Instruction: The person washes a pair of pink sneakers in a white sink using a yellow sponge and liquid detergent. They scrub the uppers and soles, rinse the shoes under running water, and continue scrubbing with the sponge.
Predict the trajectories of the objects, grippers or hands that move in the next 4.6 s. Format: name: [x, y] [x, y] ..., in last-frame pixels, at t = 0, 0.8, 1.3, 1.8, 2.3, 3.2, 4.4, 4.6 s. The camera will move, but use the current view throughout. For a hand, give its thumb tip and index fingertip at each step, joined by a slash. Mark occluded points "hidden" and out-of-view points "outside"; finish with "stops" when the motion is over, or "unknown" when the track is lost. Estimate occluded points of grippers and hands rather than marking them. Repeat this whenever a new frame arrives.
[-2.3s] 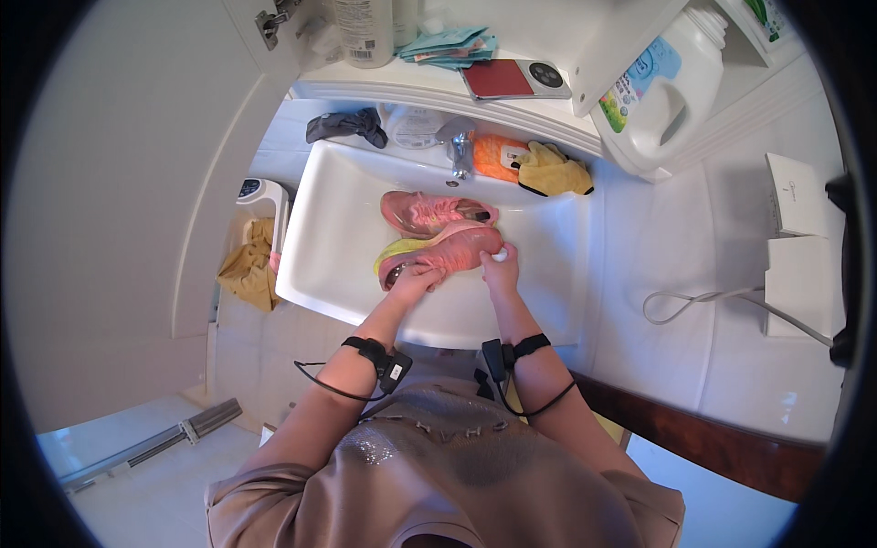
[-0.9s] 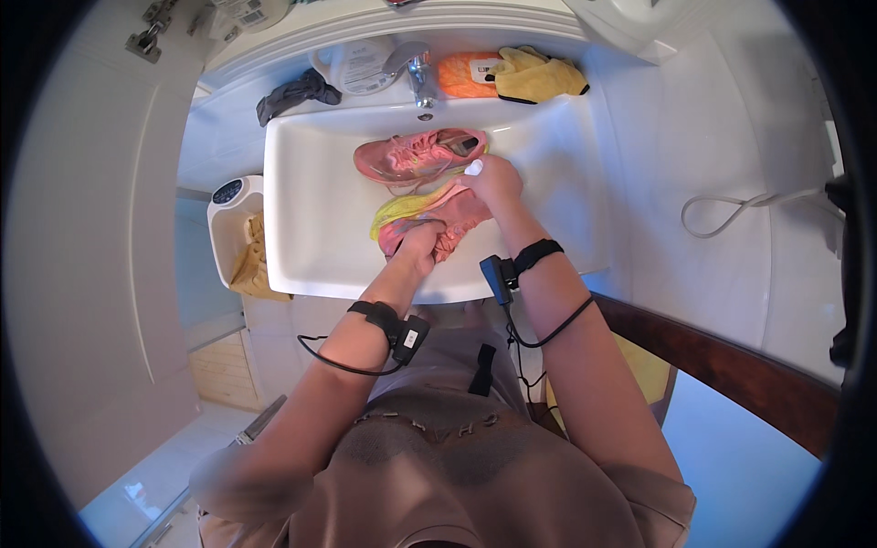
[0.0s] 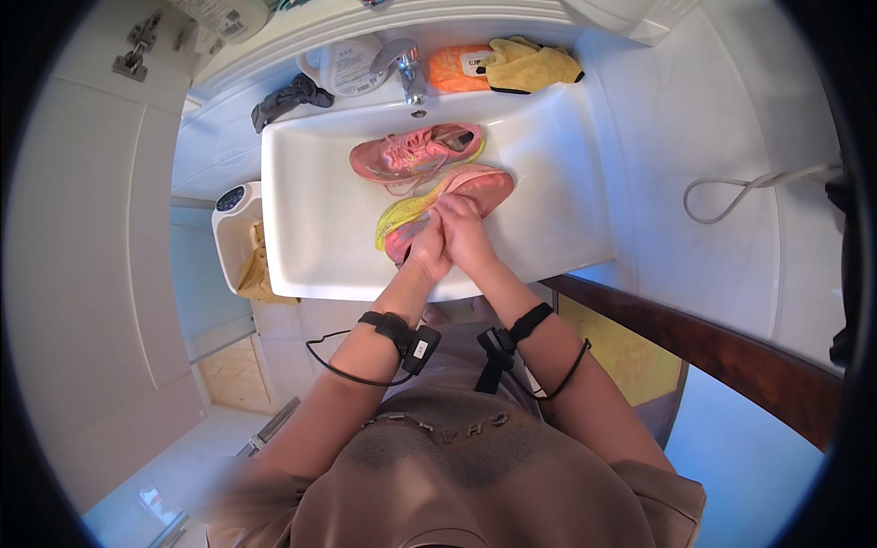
pink sneaker with yellow sole: [434, 207] [438, 216] [439, 213] [437, 212] [440, 216] [434, 215] [404, 222] [400, 222]
small white cleaning wipe: hidden [465, 190] [473, 177] [442, 190] [483, 177] [482, 181] hidden hidden
left hand: [435, 212]/[459, 214] [437, 215]/[465, 221] [431, 211]/[460, 216] [433, 209]/[463, 216] [435, 223]/[456, 226] [434, 229]/[449, 227] [408, 225]/[414, 224] [404, 221]/[411, 217]
right hand: [443, 219]/[439, 205] [470, 199]/[469, 196] [478, 190]/[474, 174] [464, 205]/[449, 192] [485, 185]/[483, 162] [462, 211]/[452, 192] [433, 197]/[429, 178] [423, 214]/[411, 196]

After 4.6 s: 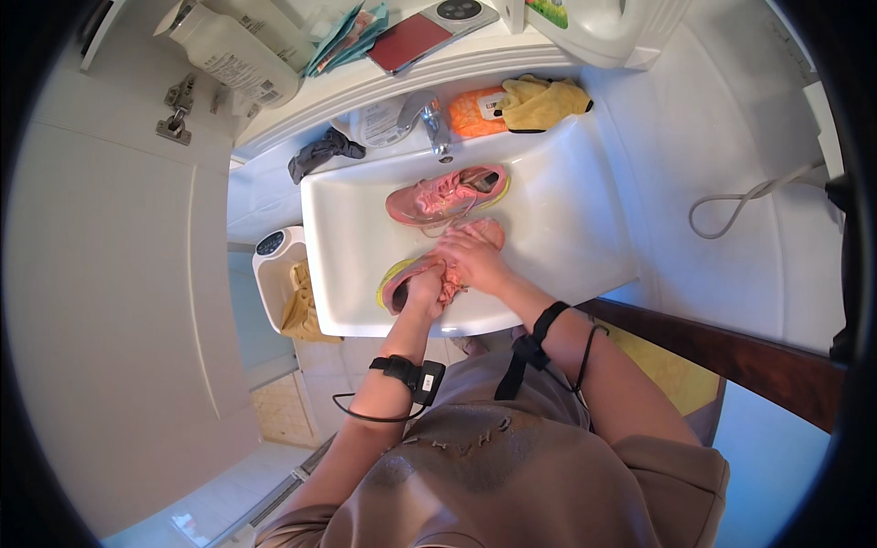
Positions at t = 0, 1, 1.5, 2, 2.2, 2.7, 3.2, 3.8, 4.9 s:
small white cleaning wipe: hidden hidden [447, 255] [444, 263] [461, 247] [445, 262] [441, 266] [462, 222] [430, 233]
left hand: [441, 261]/[447, 257] [428, 251]/[421, 253] [429, 251]/[422, 251] [433, 249]/[425, 250] [430, 247]/[425, 249] [429, 245]/[425, 247] [433, 247]/[425, 250] stops
right hand: [458, 255]/[446, 239] [450, 267]/[439, 254] [453, 257]/[446, 253] [454, 259]/[449, 254] [460, 259]/[455, 250] [452, 261]/[447, 257] [455, 257]/[450, 250] [470, 235]/[469, 232] [448, 237]/[446, 230]

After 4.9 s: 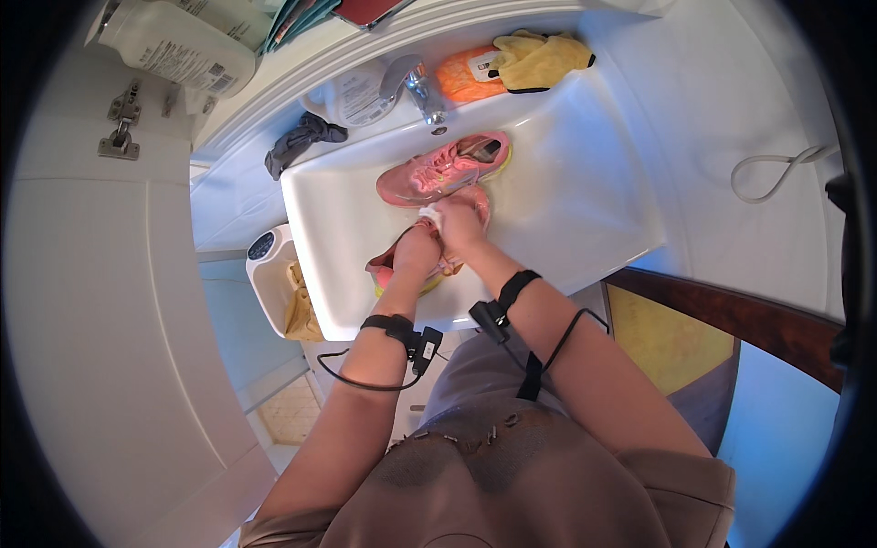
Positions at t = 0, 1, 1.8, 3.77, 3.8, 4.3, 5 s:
pink sneaker with yellow sole: [440, 244] [443, 239] [440, 239] [456, 257] [455, 258] [455, 243] [466, 242]
small white cleaning wipe: [429, 214] [487, 199] [485, 219] [482, 210] [481, 210] [447, 265] [478, 240]
left hand: [435, 236]/[429, 234] [433, 232]/[424, 234] [431, 231]/[424, 232] [485, 256]/[483, 245] [478, 252]/[480, 241] [475, 258]/[484, 255] [484, 254]/[490, 250]
right hand: [450, 216]/[446, 209] [483, 219]/[491, 220] [482, 220]/[491, 220] [490, 222]/[491, 206] [488, 224]/[488, 208] [461, 260]/[453, 254] [472, 241]/[466, 234]

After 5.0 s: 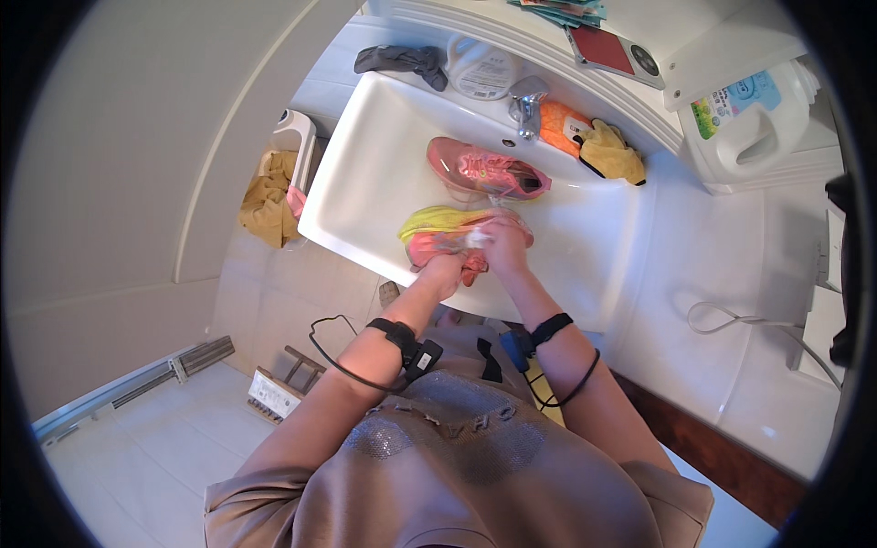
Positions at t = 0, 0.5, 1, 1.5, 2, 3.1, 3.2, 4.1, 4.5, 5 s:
small white cleaning wipe: [476, 238] [448, 239] [473, 238] [494, 241] [470, 246] [479, 216] [467, 221] [513, 222] [479, 214] [478, 226]
left hand: [465, 253]/[471, 253] [465, 255]/[472, 251] [461, 254]/[467, 248] [460, 251]/[467, 245] [455, 249]/[462, 243] [450, 251]/[458, 246] [453, 251]/[461, 245] [450, 255]/[454, 246] [452, 247]/[455, 242] [438, 227]/[434, 217]
right hand: [471, 236]/[470, 228] [470, 242]/[468, 236] [484, 241]/[476, 236] [486, 240]/[478, 231] [476, 241]/[468, 236] [477, 222]/[475, 215] [471, 222]/[470, 215] [517, 225]/[518, 221] [481, 221]/[481, 213] [486, 234]/[483, 222]

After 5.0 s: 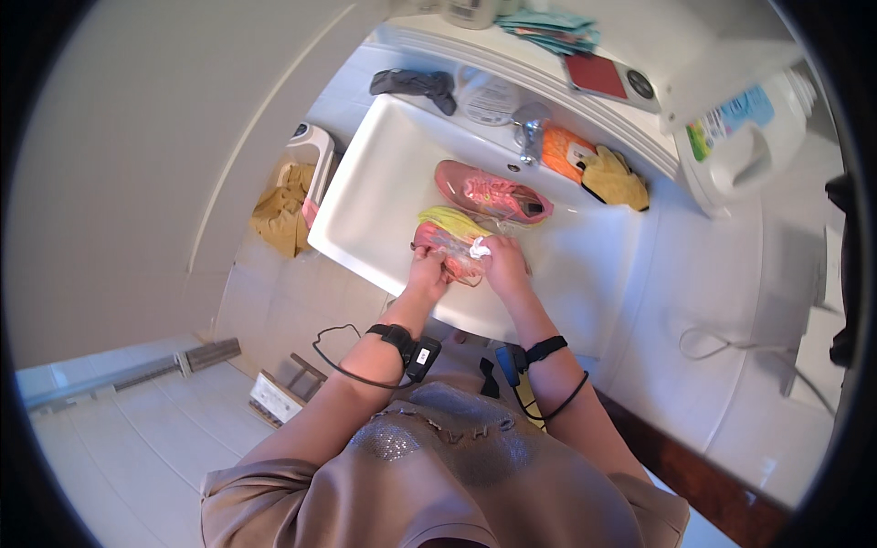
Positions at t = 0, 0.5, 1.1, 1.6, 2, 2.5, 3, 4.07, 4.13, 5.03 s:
pink sneaker with yellow sole: [460, 245] [458, 242] [460, 232] [465, 237] [469, 239] [473, 240] [482, 245] [508, 265] [508, 265] [506, 246]
small white cleaning wipe: [480, 248] [454, 243] [437, 238] [453, 241] [457, 246] [455, 244] [460, 244] [529, 253] [526, 258] [480, 243]
left hand: [442, 246]/[439, 237] [456, 253]/[445, 238] [461, 250]/[448, 235] [463, 254]/[451, 230] [466, 257]/[454, 233] [466, 259]/[458, 232] [462, 252]/[459, 240] [506, 258]/[516, 272] [505, 256]/[516, 268] [485, 236]/[504, 241]
right hand: [488, 256]/[485, 244] [459, 243]/[459, 236] [441, 244]/[440, 239] [465, 254]/[455, 246] [468, 252]/[459, 246] [463, 245]/[459, 244] [470, 245]/[467, 241] [525, 256]/[528, 258] [521, 260]/[525, 263] [481, 259]/[482, 237]

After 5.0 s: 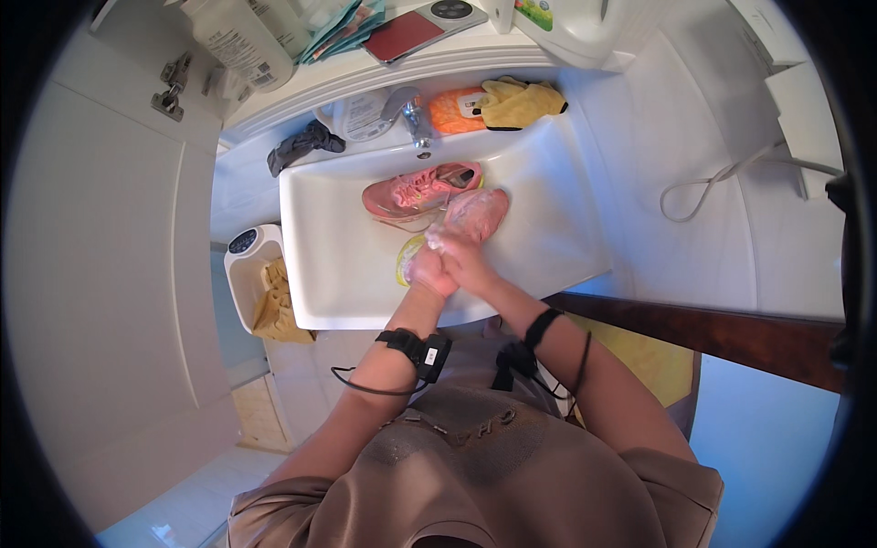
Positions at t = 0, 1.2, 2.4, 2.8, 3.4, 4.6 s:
pink sneaker with yellow sole: [458, 227] [478, 215] stops
small white cleaning wipe: [434, 240] [429, 214] hidden hidden hidden [466, 216]
left hand: [435, 231]/[452, 225] [440, 201]/[461, 195] [445, 219]/[462, 209] [447, 218]/[466, 207] [448, 220]/[471, 217] [446, 216]/[470, 210]
right hand: [444, 252]/[433, 233] [443, 227]/[435, 213] [459, 231]/[460, 211] [458, 233]/[452, 216] [455, 230]/[454, 217] [462, 232]/[461, 214]

